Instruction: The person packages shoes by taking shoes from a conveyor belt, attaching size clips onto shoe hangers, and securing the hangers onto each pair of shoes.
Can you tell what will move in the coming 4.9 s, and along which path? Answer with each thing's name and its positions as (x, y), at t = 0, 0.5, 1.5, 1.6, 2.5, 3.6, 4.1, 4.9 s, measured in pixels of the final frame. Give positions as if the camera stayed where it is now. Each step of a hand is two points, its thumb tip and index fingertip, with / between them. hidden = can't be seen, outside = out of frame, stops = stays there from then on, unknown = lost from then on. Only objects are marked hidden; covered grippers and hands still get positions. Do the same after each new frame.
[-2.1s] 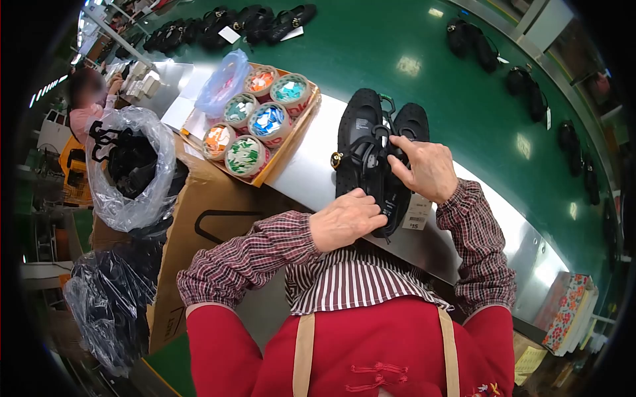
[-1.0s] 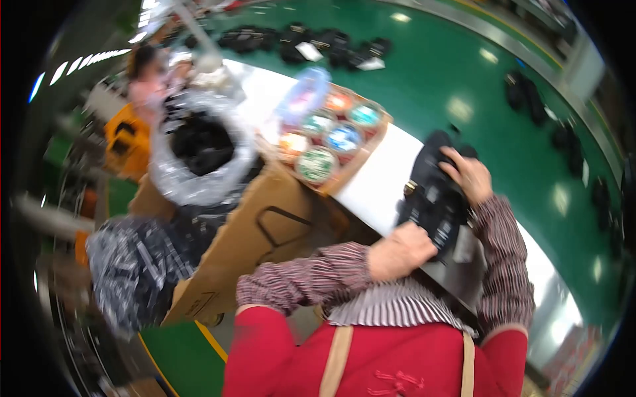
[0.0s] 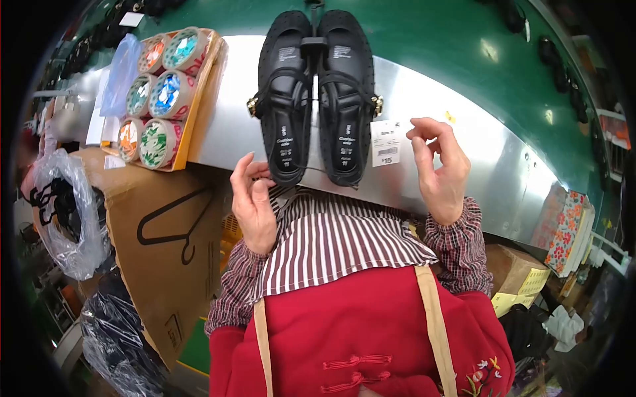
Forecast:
black buckled shoe pair (first): (315, 99) (328, 86) outside stops
black buckled shoe pair (second): outside outside outside outside (319, 106) (320, 106) (322, 102) (318, 96)
orange size clip: (450, 117) (450, 117) (450, 117) (450, 117) (450, 117) (450, 117) (451, 119) (417, 43)
black plastic shoe hanger (first): (314, 44) (305, 32) hidden hidden hidden hidden hidden hidden
left hand: (259, 177)/(250, 153) (253, 178)/(239, 149) (252, 134)/(237, 107) (250, 132)/(235, 104) (279, 126)/(261, 100) (277, 124)/(262, 98) (273, 125)/(259, 100) (97, 239)/(83, 226)
right hand: (410, 145)/(417, 119) (291, 178)/(316, 162) (157, 11)/outside (173, 9)/outside (406, 159)/(420, 123) (404, 154)/(418, 137) (458, 126)/(469, 113) (418, 45)/(407, 26)

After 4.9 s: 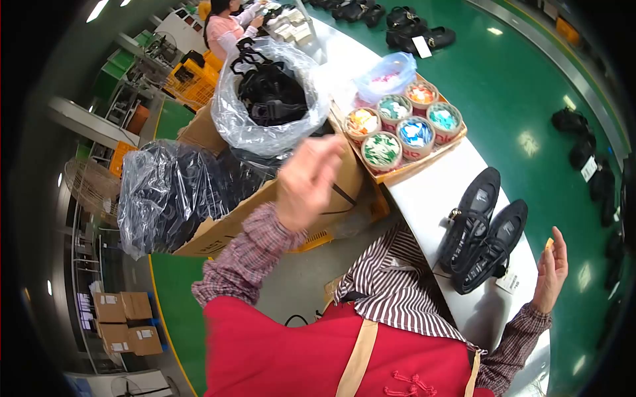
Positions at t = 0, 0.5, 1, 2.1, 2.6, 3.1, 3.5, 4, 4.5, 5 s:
orange size clip: (549, 244) (515, 247) (537, 281) (505, 265) (521, 250) (507, 251) (510, 254) (510, 258) (495, 199) (513, 175)
black plastic shoe hanger (second): hidden hidden (258, 145) (494, 253) (477, 287) (478, 287) (476, 284) (481, 285) (474, 255) (522, 230)
left hand: (331, 156)/(340, 140) (283, 123)/(275, 115) (261, 135)/(269, 132) (488, 261)/(492, 256) (472, 290)/(483, 283) (476, 296)/(481, 291) (474, 285)/(477, 285) (478, 288)/(483, 287) (486, 237)/(489, 242) (455, 276)/(480, 266)
right hand: (549, 246)/(552, 231) (522, 248)/(525, 235) (541, 284)/(541, 275) (509, 268)/(508, 267) (527, 256)/(527, 255) (514, 257)/(514, 255) (519, 257)/(520, 252) (508, 268)/(513, 255) (472, 294)/(506, 264) (522, 254)/(524, 237)

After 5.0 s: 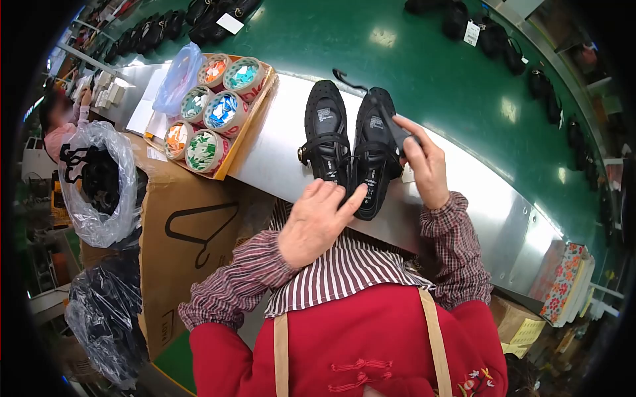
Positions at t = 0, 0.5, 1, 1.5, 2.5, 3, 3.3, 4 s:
black buckled shoe pair (second): (352, 147) (353, 148) (347, 149) (355, 153) (368, 56) outside stops
black buckled shoe pair (third): (224, 19) (224, 19) (224, 19) (224, 19) (224, 19) (224, 19) (222, 3) (347, 145)
orange size clip: (339, 72) (343, 74) (339, 83) (347, 67) outside hidden hidden hidden
black plastic shoe hanger (second): (388, 117) (357, 114) (354, 124) (355, 115) (369, 28) hidden hidden hidden
left hand: (346, 213)/(362, 186) (355, 216)/(370, 208) (357, 219)/(370, 214) (351, 226)/(370, 213) (306, 185)/(296, 162) (306, 166)/(298, 137) (308, 167)/(298, 138) (313, 154)/(298, 127)
right hand: (405, 141)/(397, 122) (363, 143)/(365, 122) (359, 156)/(358, 138) (351, 125)/(369, 97) (356, 123)/(372, 107) (226, 20)/(228, 10) (212, 39)/(222, 28) (334, 230)/(341, 211)

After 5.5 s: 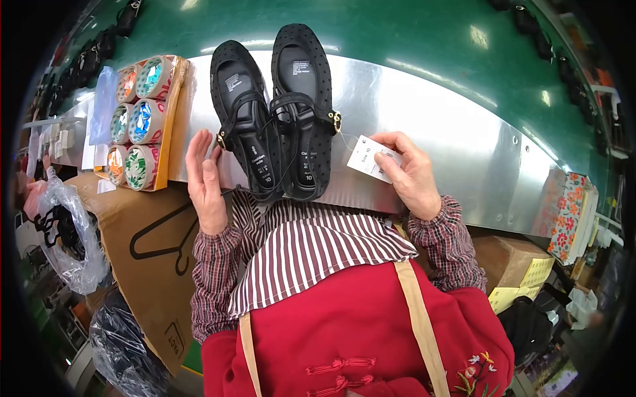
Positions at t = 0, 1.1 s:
left hand: (205, 158)/(199, 132) (62, 254)/(59, 255)
right hand: (378, 157)/(373, 141) (399, 103)/(393, 108)

